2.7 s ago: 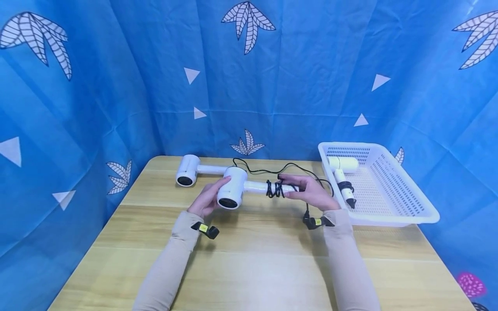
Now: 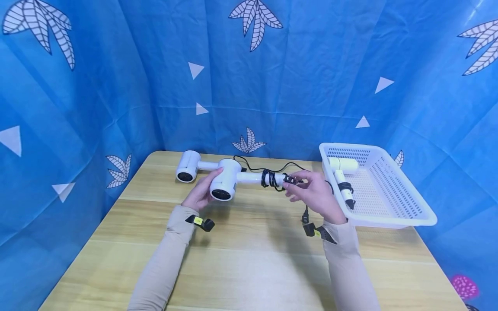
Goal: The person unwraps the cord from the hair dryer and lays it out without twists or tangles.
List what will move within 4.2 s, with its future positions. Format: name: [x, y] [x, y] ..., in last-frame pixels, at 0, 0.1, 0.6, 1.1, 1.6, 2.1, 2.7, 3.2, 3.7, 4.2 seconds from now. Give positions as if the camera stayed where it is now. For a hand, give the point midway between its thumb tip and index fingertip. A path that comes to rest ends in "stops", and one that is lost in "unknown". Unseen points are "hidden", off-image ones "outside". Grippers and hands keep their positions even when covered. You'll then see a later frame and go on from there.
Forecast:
left hand: [219, 172] [219, 171] [213, 169] [210, 168] [216, 171] [219, 173] [218, 172] [214, 170] stops
right hand: [281, 182] [280, 185] [274, 187] [281, 189] [294, 185] [303, 176] [302, 174] [297, 183] [293, 193] [294, 197]

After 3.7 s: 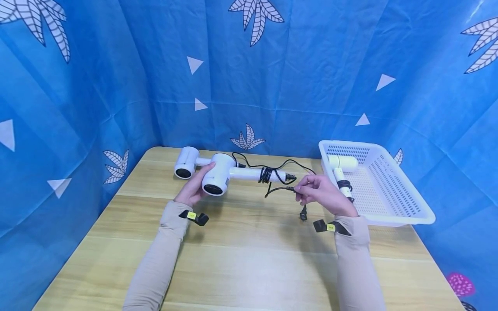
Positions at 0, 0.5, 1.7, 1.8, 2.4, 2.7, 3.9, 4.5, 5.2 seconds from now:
right hand: [293, 191] [293, 195] [305, 177] [306, 174] [311, 163] [309, 163] [290, 191] [292, 194] [298, 186]

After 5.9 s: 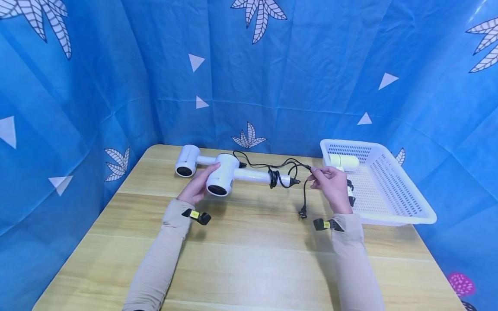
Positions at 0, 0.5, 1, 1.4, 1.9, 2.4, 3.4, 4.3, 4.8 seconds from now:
right hand: [309, 170] [315, 164] [317, 162] [313, 171] [303, 189] [298, 197] [303, 187] [315, 171] [322, 163]

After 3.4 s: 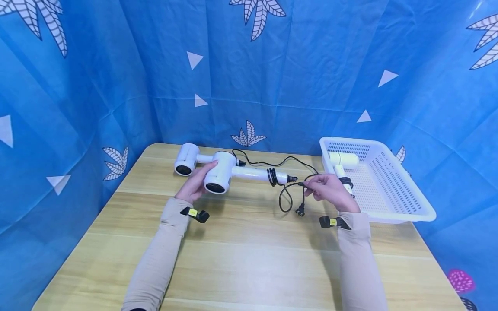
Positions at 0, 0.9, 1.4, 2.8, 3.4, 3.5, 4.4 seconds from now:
right hand: [302, 186] [314, 170] [322, 161] [324, 173] [313, 188] [312, 189] [318, 178]

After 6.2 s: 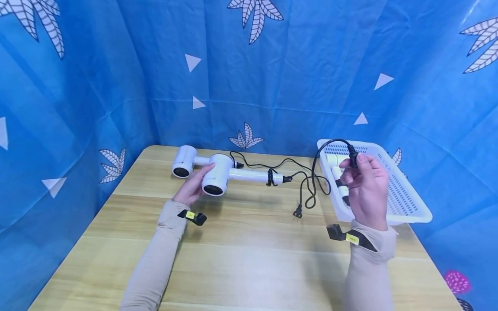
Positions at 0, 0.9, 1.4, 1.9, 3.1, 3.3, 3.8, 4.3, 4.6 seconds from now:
white hair dryer with black cord: [226, 174] [224, 175] [223, 172] [223, 170] stops
left hand: [211, 167] [211, 168] [208, 166] [205, 165] stops
right hand: [355, 159] [402, 154] [402, 171] [363, 172] [286, 183] [280, 187] [280, 205] [287, 204] [291, 193]

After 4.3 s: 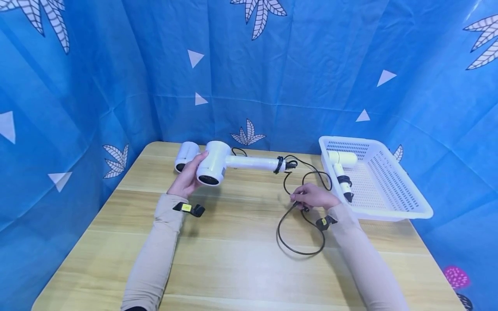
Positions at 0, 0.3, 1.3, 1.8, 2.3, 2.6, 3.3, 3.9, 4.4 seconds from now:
right hand: [289, 200] [293, 189] [301, 166] [297, 178] [294, 196] [292, 197] [288, 199] [293, 192] [300, 179]

